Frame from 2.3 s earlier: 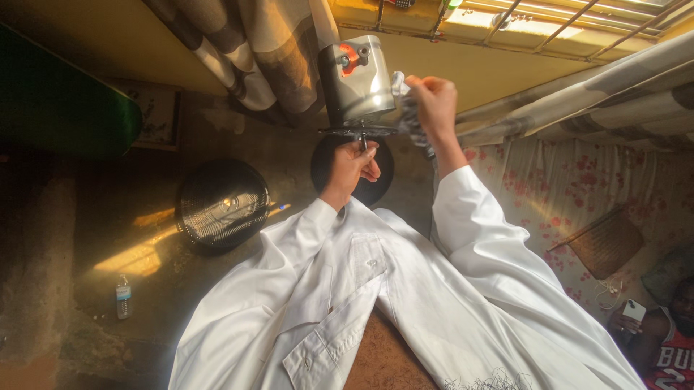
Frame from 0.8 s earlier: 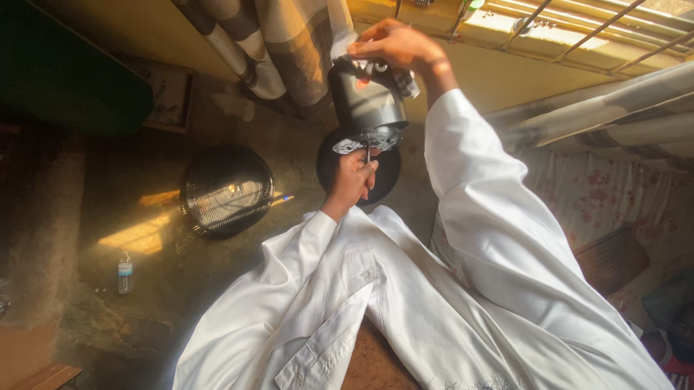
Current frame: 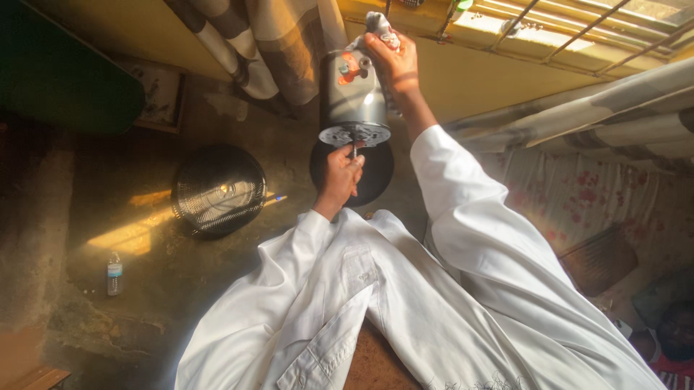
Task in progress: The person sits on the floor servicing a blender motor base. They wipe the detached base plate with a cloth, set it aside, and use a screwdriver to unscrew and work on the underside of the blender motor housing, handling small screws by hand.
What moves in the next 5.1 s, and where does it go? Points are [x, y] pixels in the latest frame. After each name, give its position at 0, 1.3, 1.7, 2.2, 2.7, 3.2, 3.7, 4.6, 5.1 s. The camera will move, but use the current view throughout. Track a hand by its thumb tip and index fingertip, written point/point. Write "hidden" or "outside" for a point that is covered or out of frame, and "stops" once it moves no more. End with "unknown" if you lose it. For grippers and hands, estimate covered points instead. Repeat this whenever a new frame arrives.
checkered cloth: [378, 29] hidden hidden hidden hidden [420, 96] [376, 166] [446, 39] [420, 16]
silver motor housing: [354, 92] [348, 106] [347, 109] [349, 105] [359, 106] [359, 102] [361, 90] [353, 85] [349, 89]
round perforated plate: [355, 134] [341, 157] [341, 161] [343, 158] [352, 157] [352, 153] [354, 140] [346, 135] [346, 137]
left hand: [363, 158]/[366, 144] [344, 188]/[349, 174] [344, 194]/[349, 179] [346, 191]/[351, 176] [356, 189]/[362, 179] [356, 180]/[363, 171] [358, 168]/[363, 156] [349, 159]/[354, 151] [347, 160]/[353, 151]
right hand: [370, 38]/[369, 33] [350, 149]/[342, 147] [347, 143]/[339, 141] [347, 142]/[339, 140] [359, 136]/[352, 135] [439, 86]/[443, 85] [388, 117]/[378, 118] outside unknown

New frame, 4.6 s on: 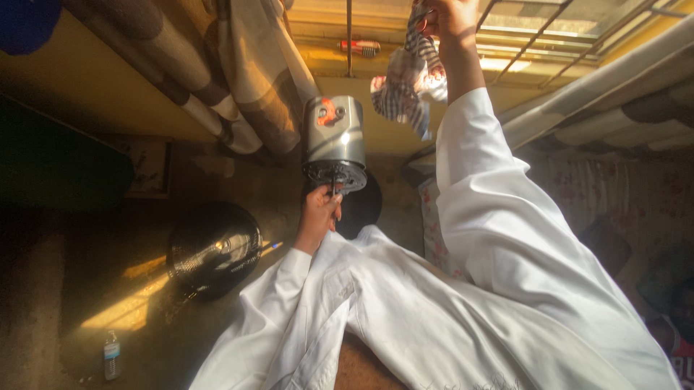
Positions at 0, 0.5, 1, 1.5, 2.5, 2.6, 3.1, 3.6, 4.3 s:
checkered cloth: [406, 85] [382, 70] [360, 56] [386, 45] stops
red-handled screwdriver: [358, 48] [358, 48] [358, 48] [358, 48] [350, 53] [354, 56] [390, 90] [399, 214] [303, 222]
left hand: [340, 197]/[344, 189] [339, 198]/[342, 189] [340, 200]/[344, 193] [338, 205]/[343, 197] [336, 206]/[341, 199] [337, 204]/[342, 198] [342, 198]/[347, 193] [370, 231]/[365, 216] [321, 224]/[318, 216]

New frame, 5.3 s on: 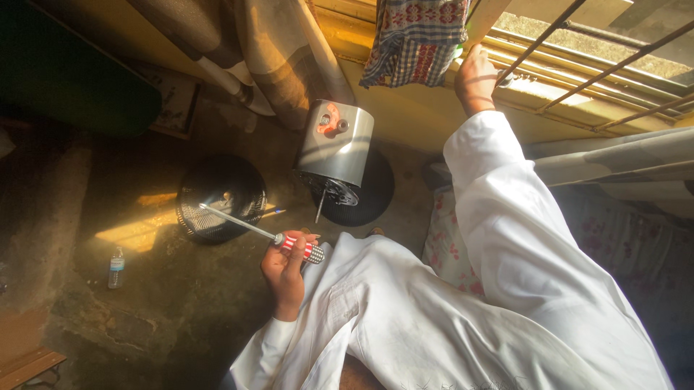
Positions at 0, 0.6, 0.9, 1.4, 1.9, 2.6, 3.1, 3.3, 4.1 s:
red-handled screwdriver: [279, 239] [302, 236] [318, 228] [289, 228] [269, 230] [271, 226] [315, 252] stops
left hand: [300, 242]/[302, 236] [337, 237]/[343, 228] [349, 230]/[359, 223] [317, 229]/[322, 233] [293, 230]/[300, 234] [293, 223]/[299, 225] [241, 175]/[253, 181] [243, 176]/[257, 180] [255, 187]/[276, 188]
right hand: [468, 57]/[472, 47] [383, 213]/[381, 215] [368, 221]/[371, 219] [330, 235]/[331, 227] [304, 231]/[308, 229] [289, 255]/[299, 232] [335, 283]/[326, 263] [320, 271]/[326, 265] [325, 272]/[323, 271]

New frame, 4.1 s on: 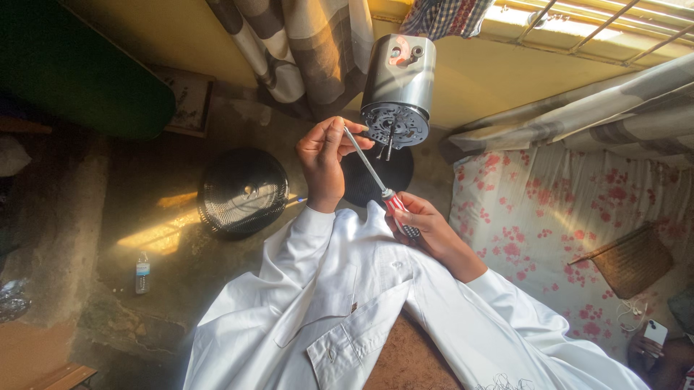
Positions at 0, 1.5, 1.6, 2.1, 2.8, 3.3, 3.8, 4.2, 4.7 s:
red-handled screwdriver: [387, 194] [419, 190] [420, 190] [419, 189] [413, 182] [412, 172] [410, 171] [409, 168] [404, 166]
silver motor housing: [399, 73] [399, 73] [399, 73] [399, 73] [405, 50] [411, 46] stops
round perforated plate: [395, 125] [399, 126] [400, 126] [405, 114] [398, 102] [404, 97] stops
left hand: [335, 122]/[352, 124] [378, 120]/[383, 103] [382, 123]/[386, 99] [397, 106]/[387, 90] [380, 97]/[383, 83] [381, 88]/[385, 78] stops
right hand: [398, 211]/[392, 213] [418, 205]/[413, 197] [421, 205]/[415, 198] [419, 204]/[414, 198] [412, 198]/[407, 193] [413, 186]/[405, 189] [412, 184]/[402, 187] [410, 181]/[399, 184] [402, 181]/[403, 185]

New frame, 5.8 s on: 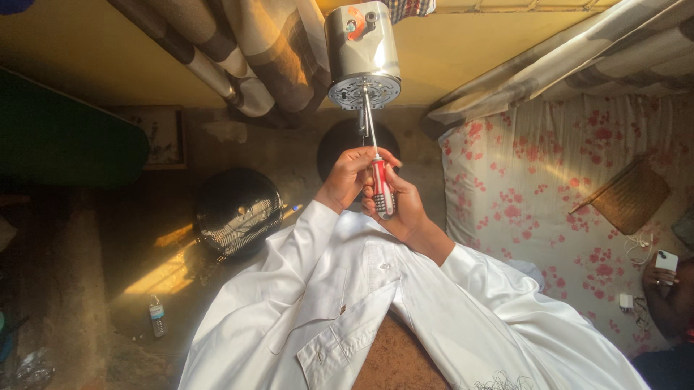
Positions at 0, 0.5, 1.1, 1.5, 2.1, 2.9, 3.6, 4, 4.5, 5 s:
red-handled screwdriver: [377, 159] [374, 157] [365, 161] [368, 161] [361, 160] [361, 155] [357, 157] [345, 162] [336, 156] [314, 155]
silver motor housing: [361, 41] [361, 41] [361, 41] [361, 41] [361, 41] [361, 41] [361, 41] [361, 41] [361, 41] [301, 12]
left hand: [372, 147]/[391, 158] [366, 150]/[380, 161] [368, 143]/[374, 153] [364, 146]/[376, 153] [363, 141]/[369, 147] [361, 134]/[368, 143] [349, 161]/[374, 168] [333, 162]/[351, 174] [344, 160]/[334, 170] [324, 163]/[310, 170]
right hand: [392, 164]/[371, 181] [388, 167]/[364, 182] [375, 175]/[364, 181] [374, 172]/[367, 186] [374, 169]/[351, 187] [375, 160]/[357, 180] [367, 172]/[351, 179] [377, 143]/[371, 152] [342, 116]/[339, 129] [323, 113]/[324, 126]

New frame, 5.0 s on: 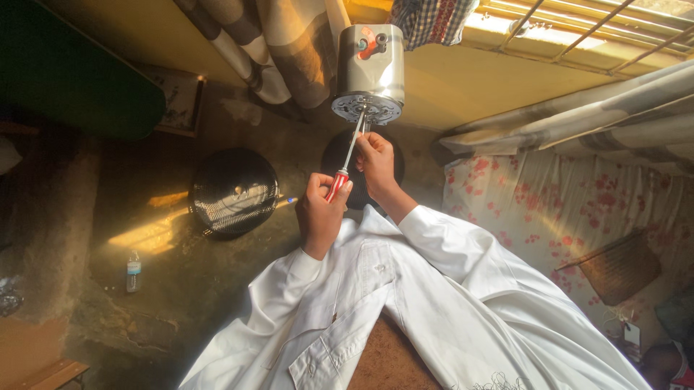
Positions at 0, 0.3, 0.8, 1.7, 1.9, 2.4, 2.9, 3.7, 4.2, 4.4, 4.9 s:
red-handled screwdriver: [343, 173] [342, 179] [335, 188] [330, 217] [326, 212] [331, 203] [328, 203] [349, 169] [352, 182] [346, 184] [316, 165]
left hand: [350, 182]/[335, 186] [341, 183]/[338, 191] [338, 198]/[338, 195] [349, 219]/[347, 221] [346, 213]/[345, 215] [351, 206]/[349, 209] [348, 207]/[346, 209] [380, 177]/[378, 160] [372, 182]/[370, 173] [365, 180]/[362, 172] [343, 175]/[345, 177]
right hand: [358, 134]/[355, 145] [351, 128]/[349, 139] [416, 137]/[415, 146] [474, 16]/[478, 15] [472, 17]/[476, 15] [471, 22]/[479, 17] [474, 19]/[482, 16] [396, 153]/[395, 160] [376, 175]/[373, 178] [371, 177]/[365, 179] [356, 181]/[355, 173]

